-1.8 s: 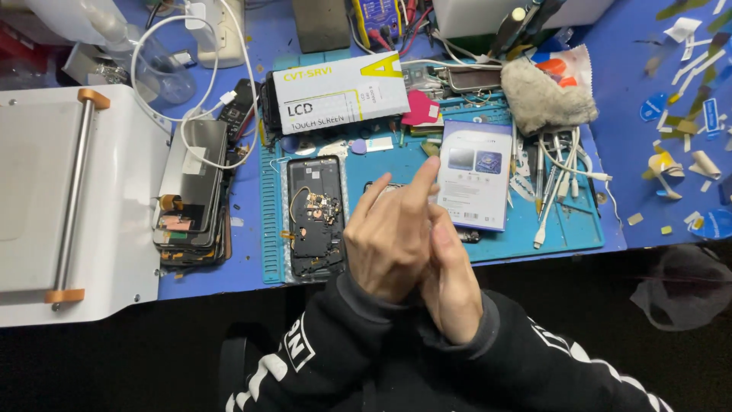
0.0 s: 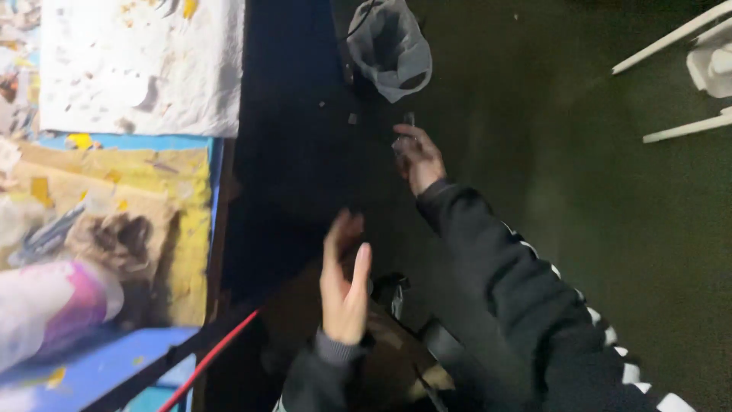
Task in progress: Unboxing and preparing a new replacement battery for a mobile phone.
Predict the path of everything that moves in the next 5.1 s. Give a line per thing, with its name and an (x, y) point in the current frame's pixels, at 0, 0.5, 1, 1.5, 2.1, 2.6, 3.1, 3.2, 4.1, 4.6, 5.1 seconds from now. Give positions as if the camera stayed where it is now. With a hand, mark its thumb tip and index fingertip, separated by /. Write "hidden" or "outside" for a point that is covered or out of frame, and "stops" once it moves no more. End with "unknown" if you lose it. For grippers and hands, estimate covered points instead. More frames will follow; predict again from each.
clear plastic wrap: (406, 142) (379, 15) hidden hidden hidden hidden hidden hidden hidden hidden hidden
white printed battery box sleeve: (163, 279) (163, 279) (163, 279) (163, 279) (156, 273) (144, 279) (162, 377) (146, 396) outside (142, 389) (173, 403)
shiny blue PLC battery box: (109, 240) (109, 240) (109, 240) (109, 240) (104, 234) (75, 225) (86, 333) (68, 352) (61, 347) (86, 310) (115, 334)
right hand: (403, 142)/(397, 129) (384, 21)/(404, 15) (404, 195)/(401, 187) outside outside outside outside outside outside outside outside

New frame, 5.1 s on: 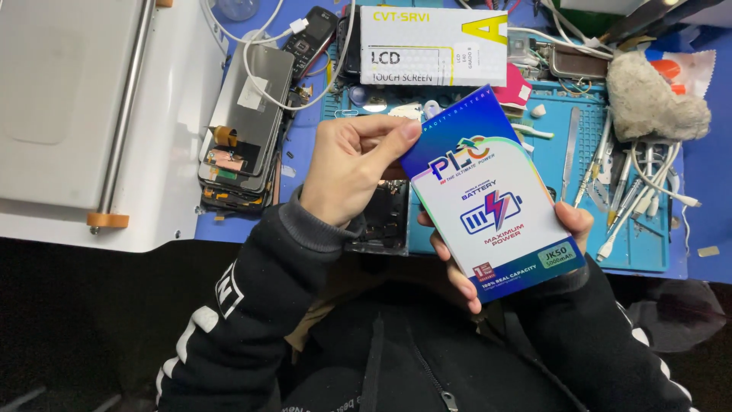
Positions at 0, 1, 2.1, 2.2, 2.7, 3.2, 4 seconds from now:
white printed battery box sleeve: (500, 217) (548, 213) (556, 111) (549, 100) (304, 85) (103, 73) (103, 73)
shiny blue PLC battery box: (460, 128) (383, 123) (330, 160) (350, 173) (375, 165) (354, 152) (408, 186)
round PLC seal sticker: hidden (366, 120) hidden hidden hidden (351, 146) (394, 195)
left hand: (414, 131)/(427, 131) (340, 104)/(369, 94) (299, 132)/(331, 117) (317, 149)/(345, 135) (353, 153)/(359, 138) (332, 147)/(338, 123) (333, 153)/(419, 148)
right hand: (574, 206)/(438, 193) (640, 229)/(487, 188) (538, 162)/(588, 70) (530, 155)/(575, 57) unknown

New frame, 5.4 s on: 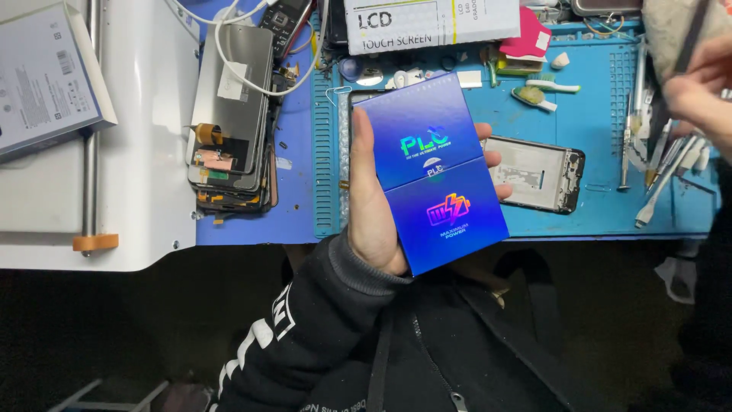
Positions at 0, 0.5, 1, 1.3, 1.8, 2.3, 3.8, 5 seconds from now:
shiny blue PLC battery box: (432, 174) (455, 182) (452, 173) (460, 175) (454, 168) (454, 169) (464, 176) (464, 176)
metal tweezers: (677, 74) (625, 127) (626, 127) (599, 138) (583, 151) (574, 150) (595, 145) (569, 137)
round PLC seal sticker: (433, 168) (457, 176) (457, 172) (464, 172) (464, 171) (460, 170) (466, 173) (467, 176)
left hand: (352, 115)/(464, 111) (367, 112)/(497, 131) (366, 112)/(482, 121) (374, 110)/(498, 126) (362, 122)/(485, 109) (356, 125)/(476, 122) (378, 111)/(499, 125) (385, 101)/(506, 124)
right hand: (667, 98)/(682, 95) (556, 150)/(595, 116) (563, 148)/(578, 139) (546, 147)/(567, 134) (541, 154)/(556, 148) (544, 149)/(556, 146) (573, 142)/(550, 133) (547, 139)/(563, 133)

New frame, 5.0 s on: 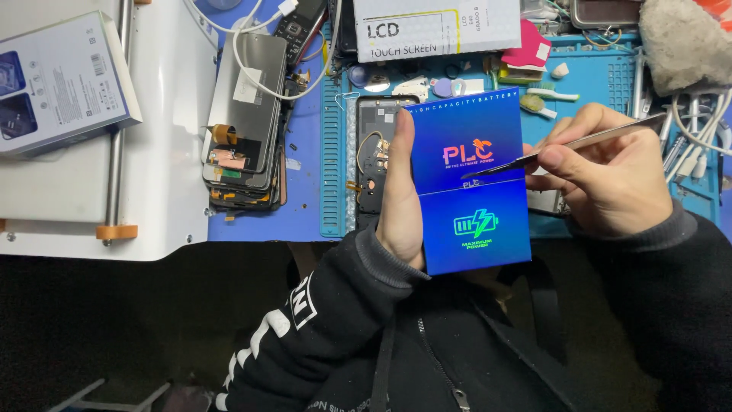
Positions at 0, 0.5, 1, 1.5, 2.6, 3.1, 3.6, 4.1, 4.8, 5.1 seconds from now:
shiny blue PLC battery box: (468, 181) (479, 184) (474, 186) (484, 161) (474, 189) (474, 191) (466, 182) (456, 169) (462, 179) (460, 183)
metal tweezers: (568, 145) (577, 135) (621, 108) (590, 115) hidden hidden (594, 139) stops
round PLC seal sticker: (470, 181) (477, 179) (470, 181) (483, 158) (480, 183) (474, 176) (467, 168) (460, 160) (466, 168) (468, 167)
left hand: (394, 109)/(508, 132) (445, 131)/(457, 114) (433, 129)/(450, 100) (356, 144)/(435, 91) (419, 139)/(451, 88) (426, 140)/(457, 93) (406, 118)/(473, 110) (372, 105)/(450, 70) (399, 109)/(467, 78) (383, 111)/(454, 81)
right hand: (548, 148)/(563, 142) (549, 144)/(563, 138) (606, 112)/(606, 91) (605, 142)/(616, 122) (498, 206)/(488, 165) (493, 201)/(489, 177) (471, 180)/(472, 162) (489, 166)/(494, 143) (502, 180)/(471, 165) (499, 184)/(475, 162)

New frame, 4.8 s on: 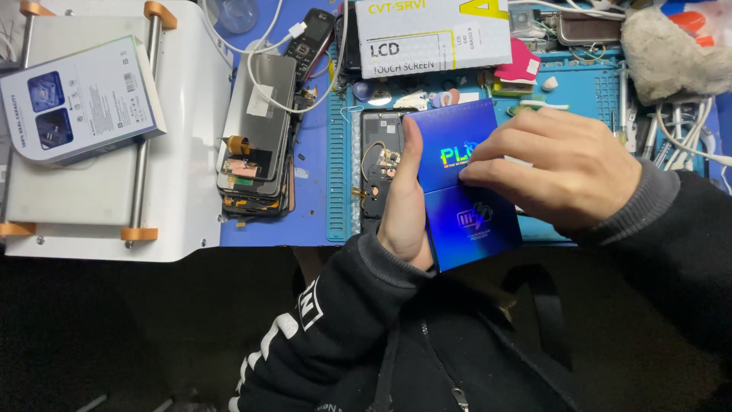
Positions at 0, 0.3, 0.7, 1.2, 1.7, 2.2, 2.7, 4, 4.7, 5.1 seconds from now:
shiny blue PLC battery box: (460, 187) (458, 190) (448, 179) (450, 169) (454, 171) (477, 188) (476, 178) (413, 161) (446, 171) (450, 177)
round PLC seal sticker: (463, 175) (464, 174) (501, 159) hidden hidden hidden hidden hidden hidden hidden
battery in white and yellow pouch: hidden hidden hidden hidden hidden (473, 168) (476, 172) (417, 160) (442, 175) (450, 179)
left hand: (399, 121)/(463, 92) (385, 124)/(451, 96) (361, 118)/(440, 88) (395, 145)/(433, 131) (419, 154)/(477, 140) (426, 128)/(510, 141) (429, 129)/(512, 146) (342, 102)/(437, 106) (379, 101)/(453, 97) (383, 108)/(455, 109)
right hand: (497, 186)/(467, 172) (494, 189)/(471, 169) (504, 171)/(506, 150) (501, 201)/(500, 182) (511, 158)/(541, 94) (509, 100)/(522, 87) (499, 86)/(500, 95) (485, 312)/(464, 272) (432, 156)/(444, 114) (451, 165)/(445, 120)

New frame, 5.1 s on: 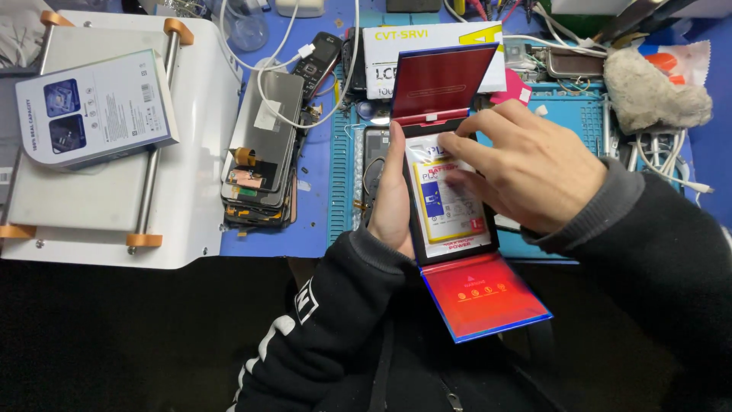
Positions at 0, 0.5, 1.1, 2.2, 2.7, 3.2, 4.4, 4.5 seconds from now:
battery in white and yellow pouch: (451, 195) (446, 193) (458, 199) (473, 195) (539, 173) (586, 158) (535, 155) (535, 155)
left hand: (388, 126)/(456, 128) (385, 121)/(466, 133) (403, 124)/(482, 128) (398, 125)/(494, 141) (389, 129)/(481, 142) (379, 126)/(474, 139) (394, 123)/(471, 132) (397, 124)/(475, 137)
right hand: (452, 181)/(447, 138) (459, 202)/(441, 140) (462, 162)/(443, 143) (469, 159)/(462, 118) unknown

